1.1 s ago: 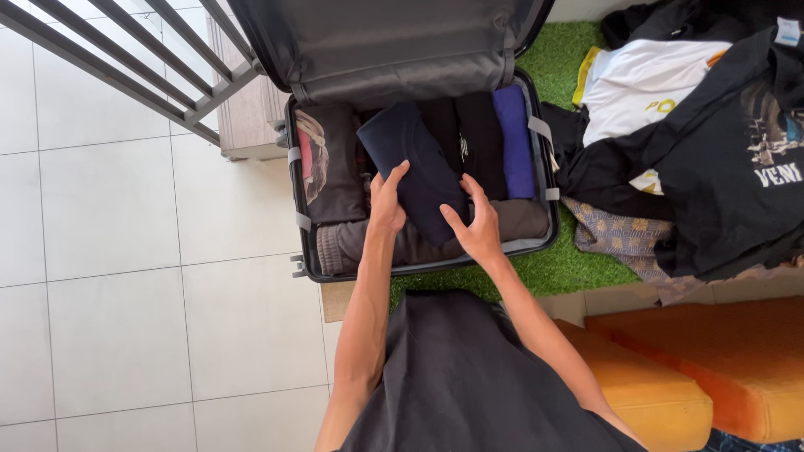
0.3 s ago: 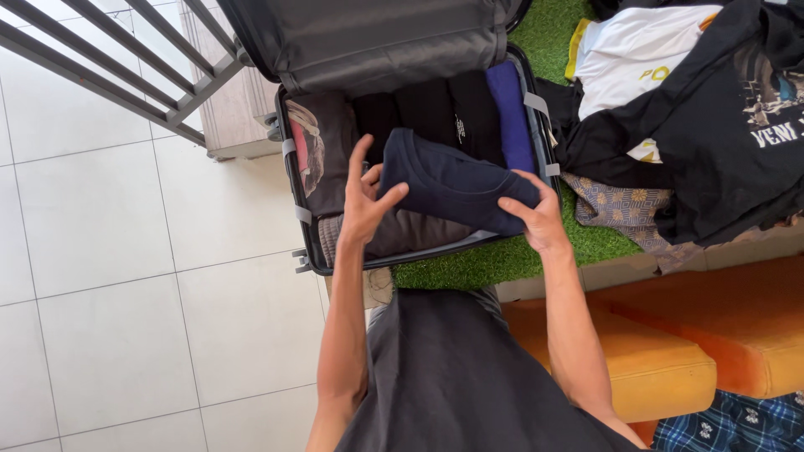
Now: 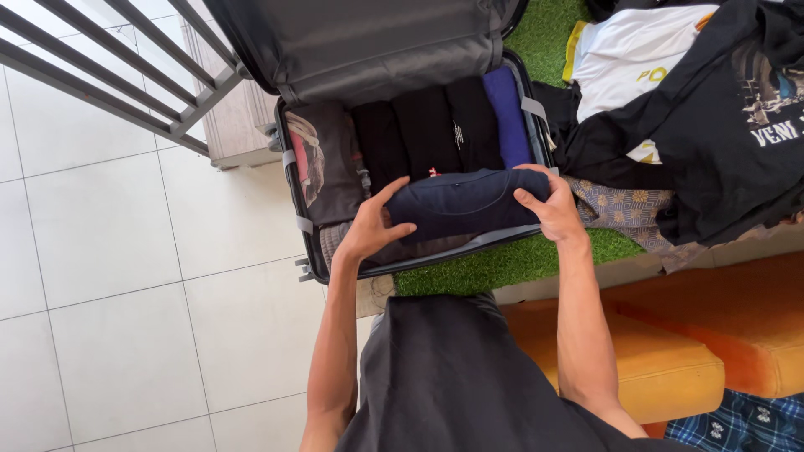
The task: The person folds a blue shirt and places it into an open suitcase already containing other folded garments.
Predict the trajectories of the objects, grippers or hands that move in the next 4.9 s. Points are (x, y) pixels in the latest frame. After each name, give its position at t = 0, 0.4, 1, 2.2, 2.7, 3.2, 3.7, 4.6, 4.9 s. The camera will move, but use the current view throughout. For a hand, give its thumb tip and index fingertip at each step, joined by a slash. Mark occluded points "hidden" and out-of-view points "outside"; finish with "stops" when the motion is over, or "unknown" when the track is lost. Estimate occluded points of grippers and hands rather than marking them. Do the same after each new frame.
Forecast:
navy blue folded shirt: (465, 205) (453, 207) (414, 162) (381, 160) (381, 160) (383, 156) stops
left hand: (413, 230)/(406, 178) (413, 242)/(400, 212) (420, 210)/(408, 219) (431, 170)/(395, 133) (428, 177)/(399, 137) (389, 215)/(394, 157) (393, 161)/(373, 126) (359, 138)/(334, 120) (418, 136)/(398, 108)
right hand: (514, 194)/(516, 172) (491, 174)/(490, 159) (391, 121)/(388, 106) (362, 103)/(362, 93) (356, 128)/(351, 121) (389, 171)/(403, 134) (394, 148)/(395, 121) (381, 168)/(402, 120) (394, 192)/(417, 149)

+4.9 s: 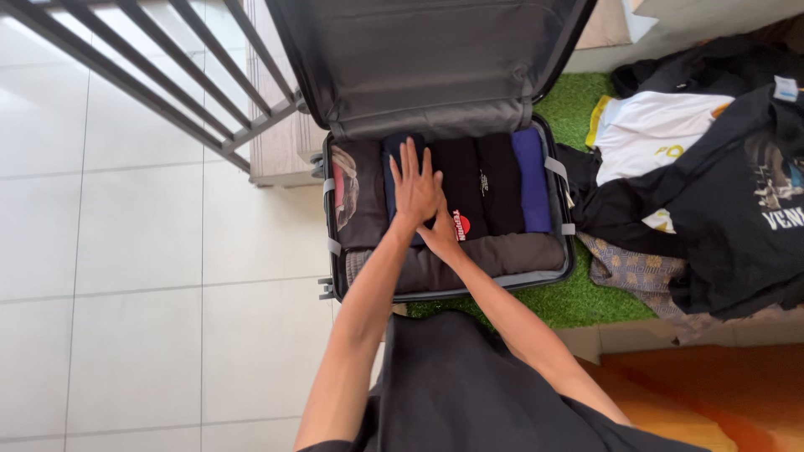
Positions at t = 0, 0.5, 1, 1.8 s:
left hand: (440, 174)/(424, 147) (438, 191)/(428, 160) (441, 197)/(428, 161) (448, 227)/(425, 194)
right hand: (410, 222)/(437, 185) (445, 253)/(459, 227) (458, 264)/(464, 243) (490, 257)/(484, 247)

